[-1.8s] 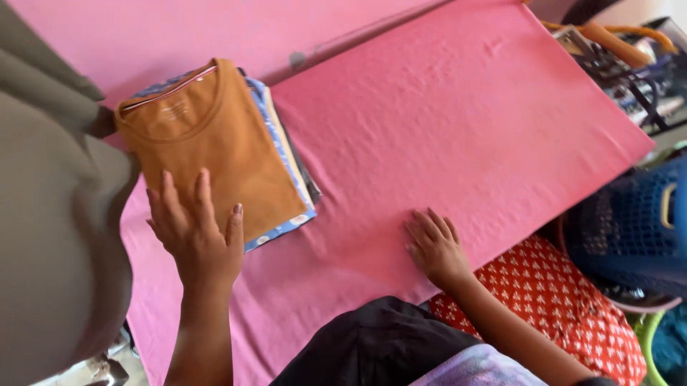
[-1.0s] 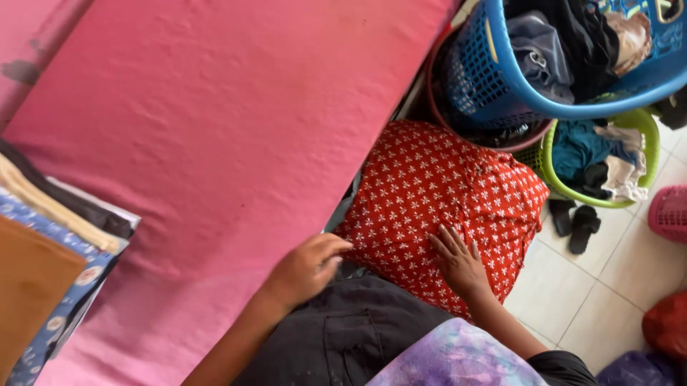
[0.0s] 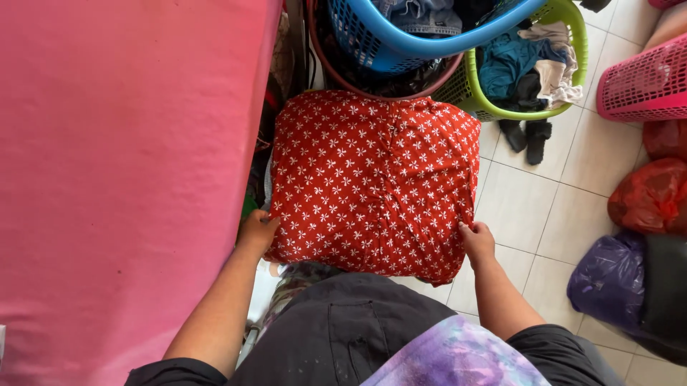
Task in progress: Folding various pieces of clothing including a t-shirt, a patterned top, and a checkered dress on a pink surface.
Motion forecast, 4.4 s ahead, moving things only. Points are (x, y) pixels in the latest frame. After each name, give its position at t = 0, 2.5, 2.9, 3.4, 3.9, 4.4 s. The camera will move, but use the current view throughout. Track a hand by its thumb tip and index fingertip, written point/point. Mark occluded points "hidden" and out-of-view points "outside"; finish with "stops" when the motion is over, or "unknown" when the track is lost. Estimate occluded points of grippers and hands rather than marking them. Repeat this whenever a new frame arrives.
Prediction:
red top with white floral pattern: (376, 184) outside (31, 156) outside (16, 138) outside
left hand: (280, 219)/(269, 216) outside (187, 283)/(193, 265) (145, 271)/(162, 259) outside outside

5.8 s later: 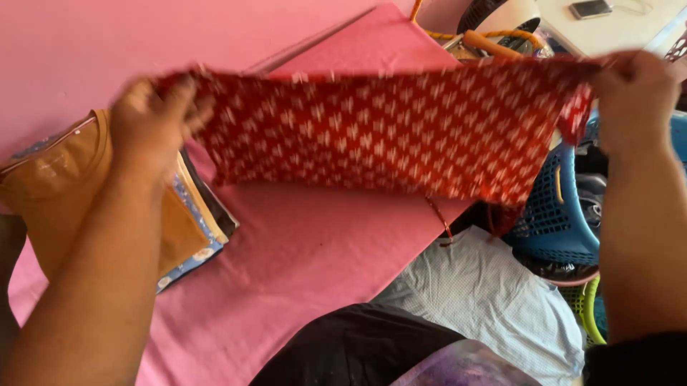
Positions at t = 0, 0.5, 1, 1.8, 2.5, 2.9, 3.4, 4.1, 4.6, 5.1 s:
red top with white floral pattern: (381, 131) (382, 17) (383, 167) (361, 176) (356, 176) (356, 173) (359, 174) (351, 171) stops
left hand: (184, 83)/(180, 76) (43, 178)/(43, 151) (270, 289)/(277, 280) (246, 164)/(232, 151) (244, 176)/(230, 171) (243, 176)/(232, 173) (244, 178)/(233, 175) (243, 176)/(232, 175) (243, 173)/(236, 175) (245, 164)/(240, 180)

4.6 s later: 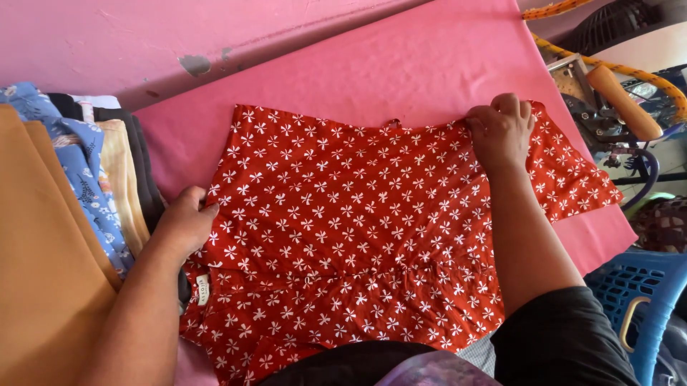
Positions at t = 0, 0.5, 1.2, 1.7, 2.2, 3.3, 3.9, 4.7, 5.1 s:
red top with white floral pattern: (365, 236) (365, 235) (372, 233) (375, 236) (387, 228) (386, 236) (401, 280) (396, 221) (394, 186)
left hand: (218, 205)/(211, 197) (226, 185)/(216, 201) (237, 124)/(221, 115) (343, 211)/(340, 168) (284, 190)/(271, 149) (231, 198)/(227, 196) (172, 178)/(179, 166) unknown
right hand: (471, 120)/(471, 116) (454, 130)/(456, 127) (396, 170)/(407, 135) (363, 201)/(368, 165) (560, 180)/(574, 165) (556, 189)/(553, 195) outside unknown

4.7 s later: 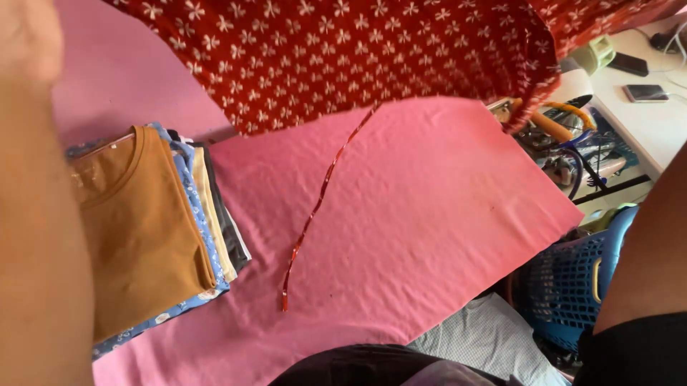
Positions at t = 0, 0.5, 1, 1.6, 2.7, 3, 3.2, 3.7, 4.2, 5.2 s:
red top with white floral pattern: (380, 185) (375, 165) (374, 196) (367, 195) stops

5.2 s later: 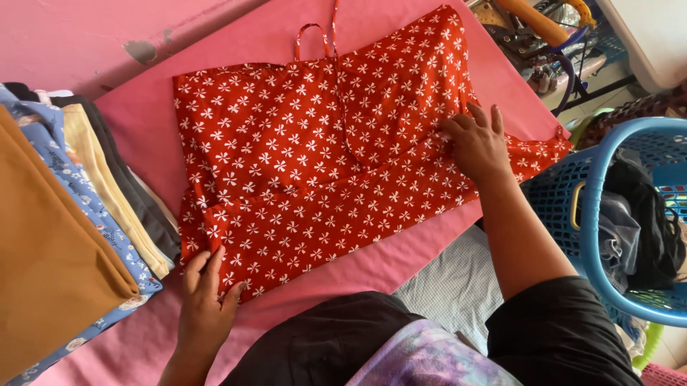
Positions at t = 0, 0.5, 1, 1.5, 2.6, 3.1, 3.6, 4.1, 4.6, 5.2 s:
red top with white floral pattern: (333, 161) (332, 161) (335, 163) (335, 162) (344, 166) (331, 175) (342, 169) (343, 173) (344, 174) (358, 164)
left hand: (242, 285)/(220, 247) (241, 287)/(220, 250) (242, 288)/(218, 249) (238, 285)/(218, 247) (224, 299)/(196, 270) (248, 311)/(247, 283) (284, 322)/(280, 279) (279, 315)/(281, 278) (276, 317)/(279, 281) (243, 308)/(243, 286)
right hand: (456, 142)/(442, 124) (501, 147)/(505, 129) (493, 150)/(502, 141) (382, 202)/(394, 167) (368, 236)/(396, 199) (249, 334)/(243, 288) (331, 286)/(338, 245) (394, 240)/(415, 206) (441, 211)/(454, 179) (519, 180)/(523, 188)

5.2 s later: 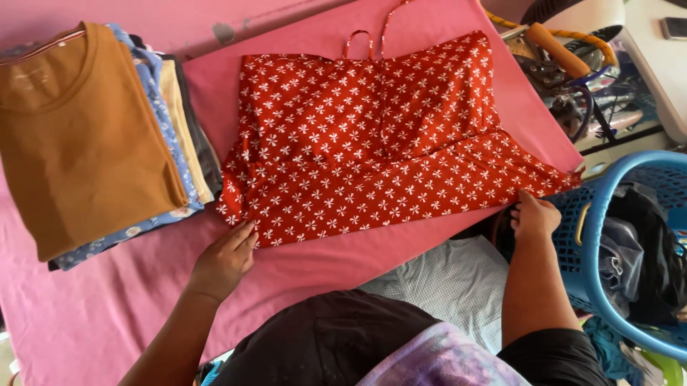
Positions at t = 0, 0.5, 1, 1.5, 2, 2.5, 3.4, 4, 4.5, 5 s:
red top with white floral pattern: (370, 148) (388, 162) (372, 159) (364, 154) (360, 154) (364, 157) (367, 152) (368, 154) (369, 154) (360, 140)
left hand: (250, 251)/(254, 232) (281, 275)/(277, 275) (308, 254)/(317, 219) (249, 155)/(237, 150) (242, 148)/(241, 147) (246, 156)/(228, 151) (241, 120)/(244, 122) (236, 117)/(240, 124) stops
right hand: (521, 190)/(525, 199) (553, 178)/(560, 181) (373, 216)/(367, 201) (384, 201)/(410, 166) (382, 201)/(409, 165) (383, 201)/(407, 166) (374, 67)/(376, 53) (380, 38)/(388, 28) outside (569, 68)/(578, 40)

